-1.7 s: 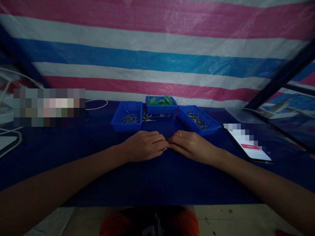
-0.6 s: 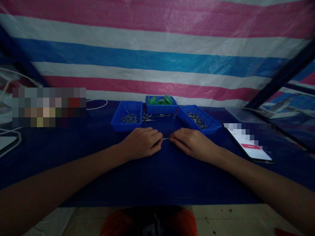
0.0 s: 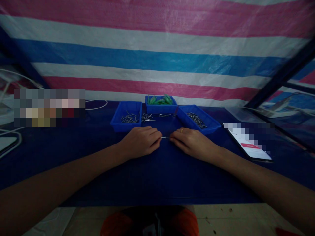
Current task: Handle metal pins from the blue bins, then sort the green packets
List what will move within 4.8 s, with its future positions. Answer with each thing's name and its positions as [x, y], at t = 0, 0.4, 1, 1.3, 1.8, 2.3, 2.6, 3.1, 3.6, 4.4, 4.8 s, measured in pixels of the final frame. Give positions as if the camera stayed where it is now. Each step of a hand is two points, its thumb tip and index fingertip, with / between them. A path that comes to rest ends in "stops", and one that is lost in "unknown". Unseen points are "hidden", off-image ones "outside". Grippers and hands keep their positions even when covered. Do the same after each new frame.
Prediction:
thin metal pin: [166, 138] [167, 141] [166, 138] [165, 139] [166, 136] [168, 143] [167, 140] [166, 141] [165, 138] [166, 142] [167, 148]
left hand: [160, 139]/[158, 140] [163, 143]/[163, 141] [160, 139]/[159, 138] [160, 140]/[158, 141] [161, 138]/[161, 136] [164, 145]/[165, 142] [163, 142]/[163, 139] [163, 144]/[162, 143] [163, 140]/[164, 137] [163, 145]/[163, 144] [165, 149]/[166, 149]

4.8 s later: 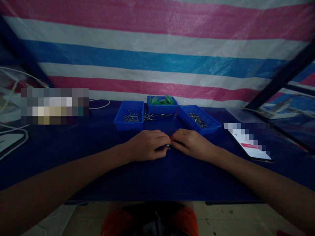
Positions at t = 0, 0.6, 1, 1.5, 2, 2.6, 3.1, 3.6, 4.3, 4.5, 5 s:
thin metal pin: [168, 146] [167, 138] [168, 134] [170, 139] [168, 135] [167, 136] [175, 114] hidden hidden hidden hidden
left hand: [166, 148]/[167, 147] [164, 140]/[158, 141] [162, 137]/[159, 137] [165, 138]/[164, 136] [161, 138]/[157, 139] [160, 138]/[156, 140] [157, 134]/[153, 133] [156, 134]/[152, 132] [157, 133]/[154, 123] [157, 133]/[155, 122] [158, 134]/[155, 126]
right hand: [171, 143]/[171, 144] [172, 140]/[171, 140] [174, 136]/[173, 137] [172, 143]/[173, 144] [174, 137]/[171, 136] [174, 144]/[170, 142] [175, 130]/[171, 120] [170, 142]/[163, 135] [169, 145]/[163, 139] stops

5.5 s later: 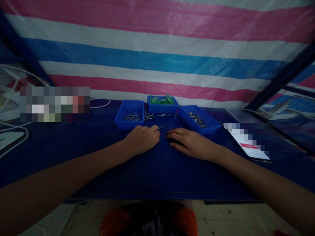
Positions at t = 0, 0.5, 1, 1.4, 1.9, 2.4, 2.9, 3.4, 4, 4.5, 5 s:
thin metal pin: [159, 128] [169, 137] [166, 139] [169, 138] [167, 146] [169, 143] [168, 138] [169, 139] [168, 137] [168, 137] [168, 134]
left hand: [159, 136]/[158, 133] [166, 148]/[167, 144] [164, 142]/[161, 140] [166, 141]/[165, 139] [166, 148]/[165, 147] [167, 146]/[164, 144] [162, 139]/[158, 141] [165, 140]/[161, 139] [163, 140]/[160, 141] [163, 141]/[160, 140] [163, 136]/[159, 136]
right hand: [172, 144]/[166, 138] [174, 140]/[170, 136] [174, 139]/[172, 139] [172, 142]/[172, 142] [171, 146]/[171, 145] [171, 145]/[171, 146] [173, 140]/[172, 140] [173, 141]/[173, 142] [174, 140]/[171, 140] [174, 140]/[170, 139] [174, 137]/[172, 136]

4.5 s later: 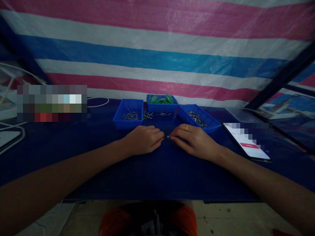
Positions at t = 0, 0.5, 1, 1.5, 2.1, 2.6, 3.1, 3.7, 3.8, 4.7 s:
left hand: [162, 140]/[159, 140] [162, 136]/[158, 136] [165, 140]/[164, 138] [161, 137]/[157, 137] [162, 138]/[159, 138] [161, 138]/[158, 138] [163, 136]/[160, 136] [165, 141]/[164, 139] [165, 139]/[164, 137] [162, 133]/[159, 133]

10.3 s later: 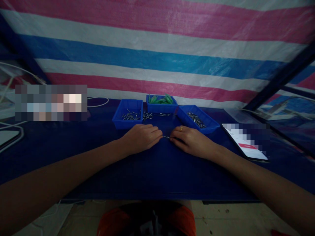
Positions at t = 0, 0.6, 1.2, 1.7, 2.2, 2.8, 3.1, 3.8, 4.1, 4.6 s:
thin metal pin: [166, 137] [166, 136] [166, 136] [166, 135] [167, 136] [167, 132] [165, 132] [189, 103] hidden hidden
left hand: [161, 138]/[158, 137] [160, 137]/[158, 137] [160, 137]/[157, 137] [160, 137]/[157, 137] [161, 137]/[158, 136] [161, 134]/[160, 133] [160, 133]/[157, 133] [157, 134]/[152, 134] [156, 134]/[150, 132] [157, 134]/[150, 128]
right hand: [172, 140]/[171, 141] [172, 138]/[171, 139] [172, 138]/[171, 139] [172, 137]/[171, 138] [172, 138]/[171, 139] [174, 134]/[172, 135] [173, 140]/[170, 136] [180, 119]/[181, 104] [172, 133]/[168, 117] [169, 142]/[163, 134]

